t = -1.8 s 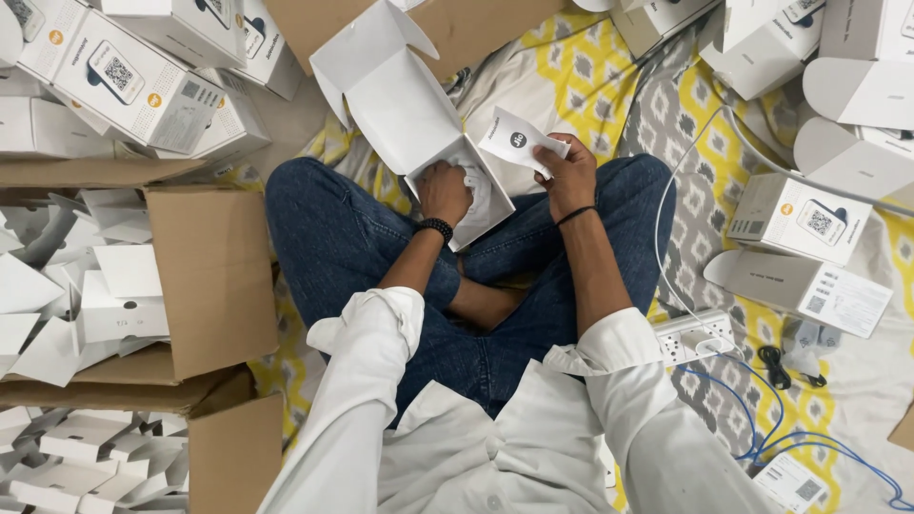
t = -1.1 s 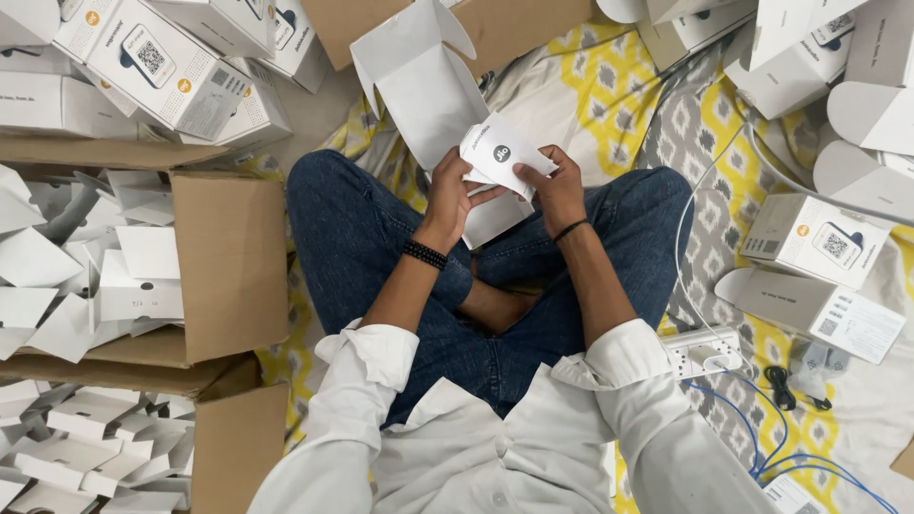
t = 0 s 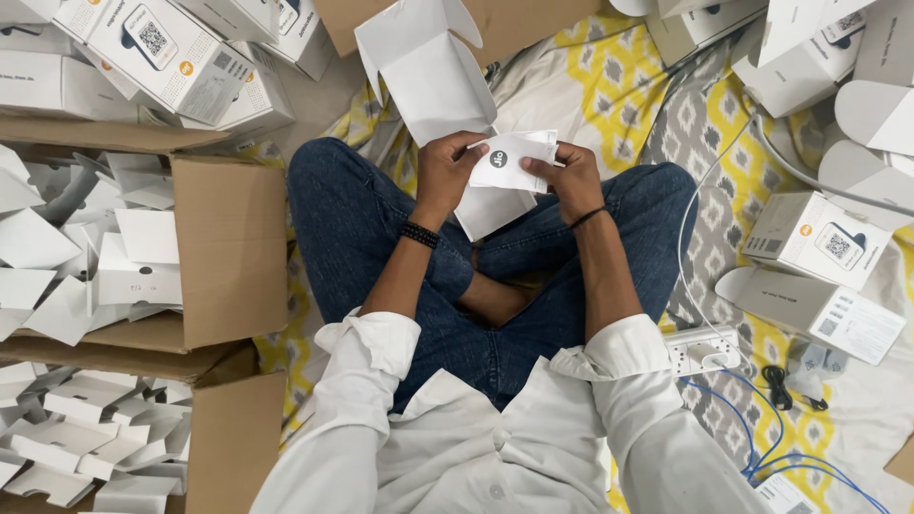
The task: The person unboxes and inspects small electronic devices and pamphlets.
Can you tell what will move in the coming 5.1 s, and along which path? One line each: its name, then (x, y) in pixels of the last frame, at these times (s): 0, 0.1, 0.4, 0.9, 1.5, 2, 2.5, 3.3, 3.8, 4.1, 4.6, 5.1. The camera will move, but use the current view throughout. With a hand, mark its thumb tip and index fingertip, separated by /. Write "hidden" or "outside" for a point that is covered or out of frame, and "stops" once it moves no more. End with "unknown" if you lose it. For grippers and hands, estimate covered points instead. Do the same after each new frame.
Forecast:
white product box: (460, 136) (460, 136) (460, 136) (460, 136) (460, 136) (453, 140) (480, 138) (376, 116) hidden hidden hidden hidden
white product box: (817, 240) (817, 240) (817, 240) (817, 240) (817, 240) (817, 240) (817, 240) (817, 240) (817, 240) (817, 240) (817, 240) (816, 280)
white paper pamphlets: (510, 160) (508, 161) (507, 159) (524, 141) (522, 138) outside hidden hidden hidden hidden hidden hidden
left hand: (486, 147)/(488, 138) (485, 148)/(485, 138) (478, 141)/(481, 141) (458, 189)/(460, 186) (500, 141)/(506, 138) (411, 120)/(395, 107) (409, 123)/(419, 99) (312, 135)/(321, 97) (64, 233)/(102, 203) (214, 167)/(239, 156) (671, 181)/(673, 179) (774, 258)/(768, 251)
right hand: (524, 162)/(526, 154) (524, 163)/(526, 158) (528, 161)/(527, 155) (541, 150)/(538, 140) (531, 149)/(534, 135) outside/(486, 17) (586, 78)/(534, 84) (430, 126)/(426, 78) outside (91, 218)/(56, 190) (784, 151)/(792, 143) (837, 264)/(879, 286)

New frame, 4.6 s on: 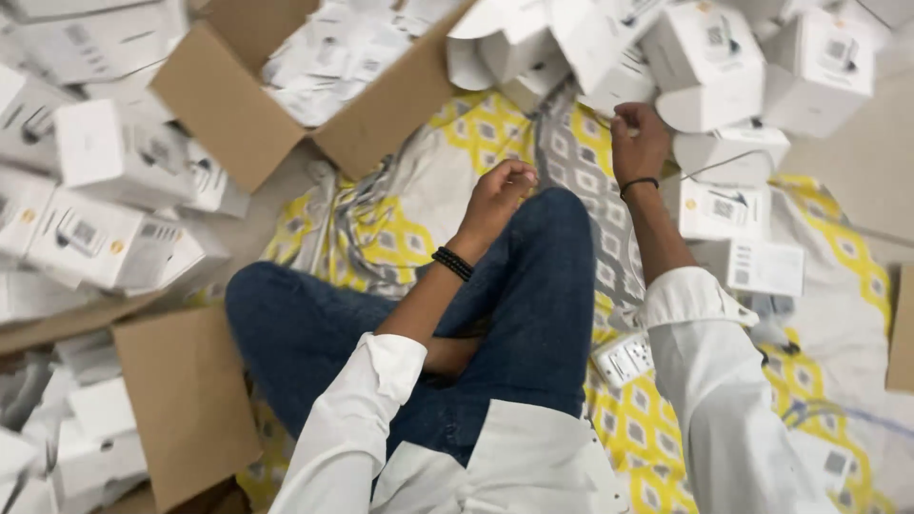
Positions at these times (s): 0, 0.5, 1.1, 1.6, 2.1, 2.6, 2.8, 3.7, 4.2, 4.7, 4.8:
white product box: (718, 210) (709, 205) (661, 187) (585, 92) (390, 211) (399, 239) (393, 228) (393, 203) (381, 209) stops
folded white cardboard insert: hidden hidden hidden hidden hidden (400, 247) (400, 247) (402, 236) (298, 231) (4, 437) (19, 420)
left hand: (528, 177)/(533, 175) (651, 201)/(649, 198) (637, 192)/(622, 191) (556, 117)/(514, 85) (337, 220)/(360, 213) (364, 212)/(363, 197) (377, 218)/(374, 207) (372, 236)/(369, 233) (231, 277)/(180, 231) outside (5, 458)/outside
right hand: (609, 121)/(612, 113) (724, 186)/(769, 188) (651, 209)/(697, 207) (602, 122)/(613, 107) (443, 211)/(401, 197) (404, 201)/(379, 184) (381, 140)/(361, 129) (410, 256)/(382, 227) (272, 277)/(235, 232) (146, 419)/(102, 395) (162, 402)/(121, 382)

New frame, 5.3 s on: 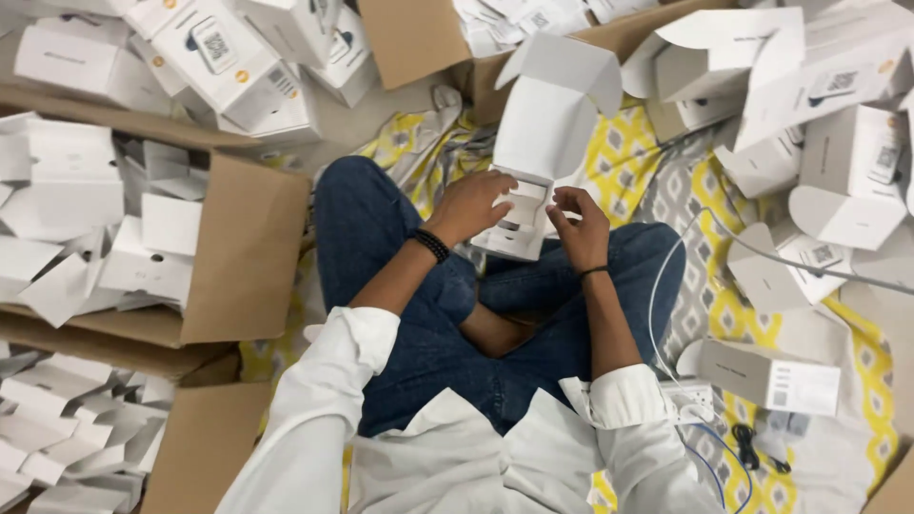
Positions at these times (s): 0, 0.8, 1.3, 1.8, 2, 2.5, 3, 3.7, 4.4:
slotted white cardboard insert: (514, 214) (313, 189) outside hidden hidden hidden hidden hidden hidden
white paper pamphlets: hidden (498, 218) (498, 218) (498, 218) (498, 218) (507, 218) (505, 223) (521, 208) (531, 185)
left hand: (505, 207)/(506, 188) (327, 237)/(315, 217) outside (454, 194)/(448, 160) (516, 217)/(523, 194) (501, 218)/(512, 196) (504, 210)/(511, 202) (481, 178)/(483, 173) (487, 176)/(491, 174)
right hand: (545, 207)/(554, 191) (338, 223)/(335, 164) (139, 363)/(90, 315) (472, 175)/(470, 163) (555, 194)/(553, 185) (558, 203)/(555, 193) (558, 204)/(554, 195) (541, 212)/(543, 208) (569, 194)/(571, 185)

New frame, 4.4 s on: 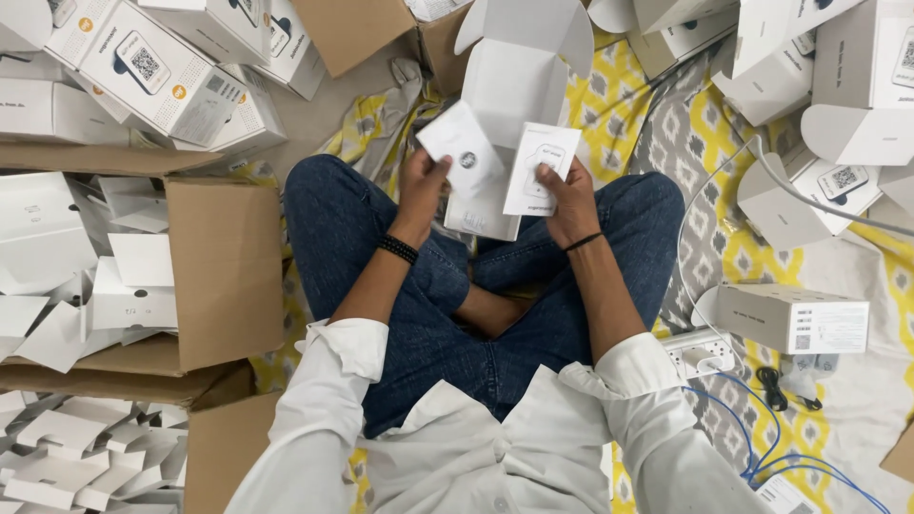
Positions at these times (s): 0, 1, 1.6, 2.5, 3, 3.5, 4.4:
white product box: (497, 150) (497, 150) (497, 150) (497, 164) (484, 194) (429, 150) hidden
left hand: (451, 158)/(456, 153) (474, 202)/(477, 203) (444, 148)/(448, 141) (402, 128)/(451, 125) (456, 184)/(448, 178) (382, 184)/(362, 144) (42, 283)/(63, 257)
right hand: (541, 166)/(543, 155) (553, 114)/(542, 105) (498, 35)/(502, 4) (590, 146)/(554, 149) (506, 182)/(523, 162) (444, 179)/(458, 123) outside

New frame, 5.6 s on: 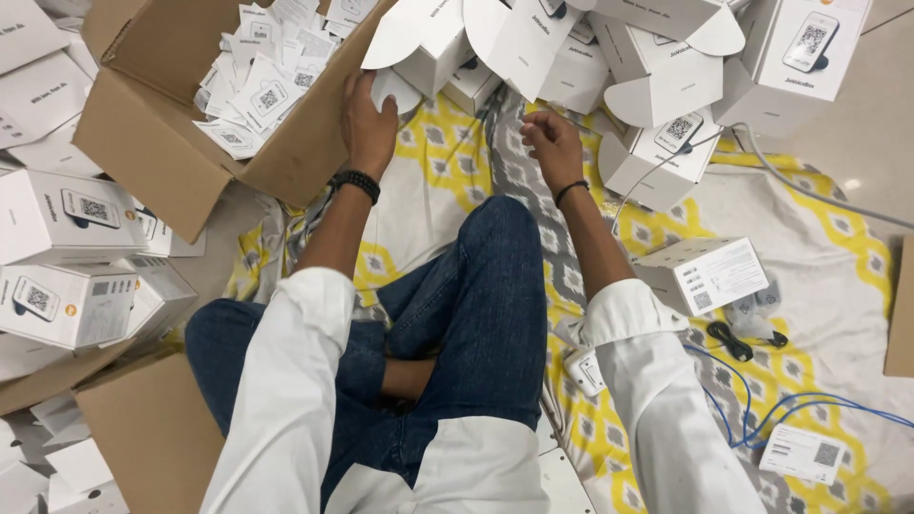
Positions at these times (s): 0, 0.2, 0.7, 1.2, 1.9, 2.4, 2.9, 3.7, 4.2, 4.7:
white product box: (426, 43) (410, 78) (336, 232) (334, 269) (346, 256) (362, 252) (327, 256) stops
folded white cardboard insert: hidden hidden hidden (373, 257) (381, 266) (340, 240) (329, 244) outside outside hidden
left hand: (394, 100)/(376, 71) (366, 128)/(358, 85) (349, 257)/(353, 220) (216, 221)/(212, 175) (354, 299)/(340, 261) (333, 282)/(299, 247) (285, 282)/(313, 253) (133, 435)/(127, 404) (188, 343)/(195, 327) (365, 279)/(358, 246)
right hand: (530, 125)/(527, 119) (503, 117)/(505, 108) (375, 227)/(384, 198) (406, 253)/(413, 236) (411, 283)/(403, 236) (407, 277)/(407, 232) (357, 234)/(363, 204) (1, 440)/(22, 400) (160, 318)/(152, 305) (390, 233)/(387, 229)

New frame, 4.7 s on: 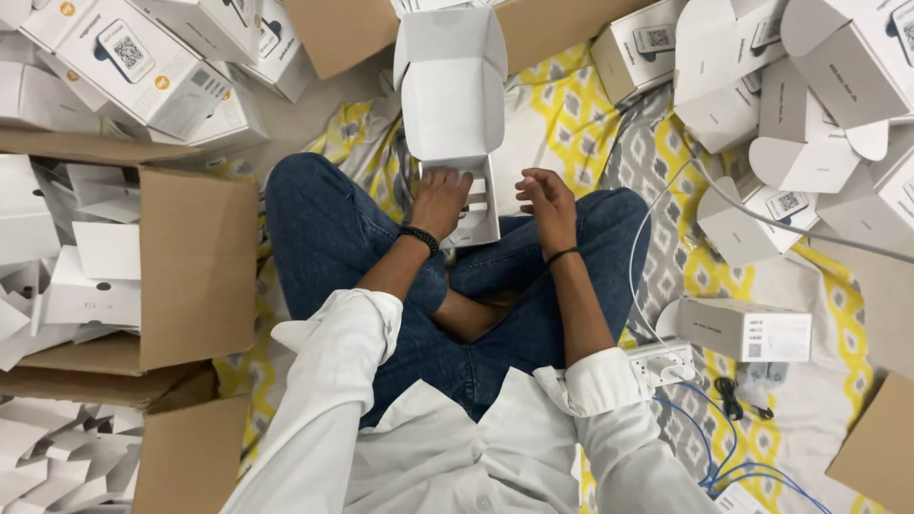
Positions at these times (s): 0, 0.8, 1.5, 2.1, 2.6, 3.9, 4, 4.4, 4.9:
slotted white cardboard insert: (460, 203) (28, 356) hidden hidden hidden hidden hidden hidden hidden
white paper pamphlets: hidden (403, 230) (403, 230) (456, 198) (454, 205) (479, 152) (474, 155) (487, 159) (484, 155)
small plastic packet: hidden hidden hidden hidden hidden (430, 154) (433, 157) (430, 158) (458, 152)
left hand: (452, 210)/(467, 176) (22, 402)/(4, 392) (328, 222)/(308, 197) (444, 201)/(439, 172) (446, 207)/(443, 184) (427, 143)/(429, 133) (430, 147)/(433, 135) (429, 150)/(436, 136) (448, 149)/(448, 138)
right hand: (530, 181)/(524, 175) (100, 307)/(78, 279) (355, 172)/(346, 165) (520, 156)/(505, 156) (513, 160)/(499, 162) (529, 163)/(537, 143) (517, 165)/(517, 142) (505, 168)/(509, 151) (499, 169)/(505, 148)

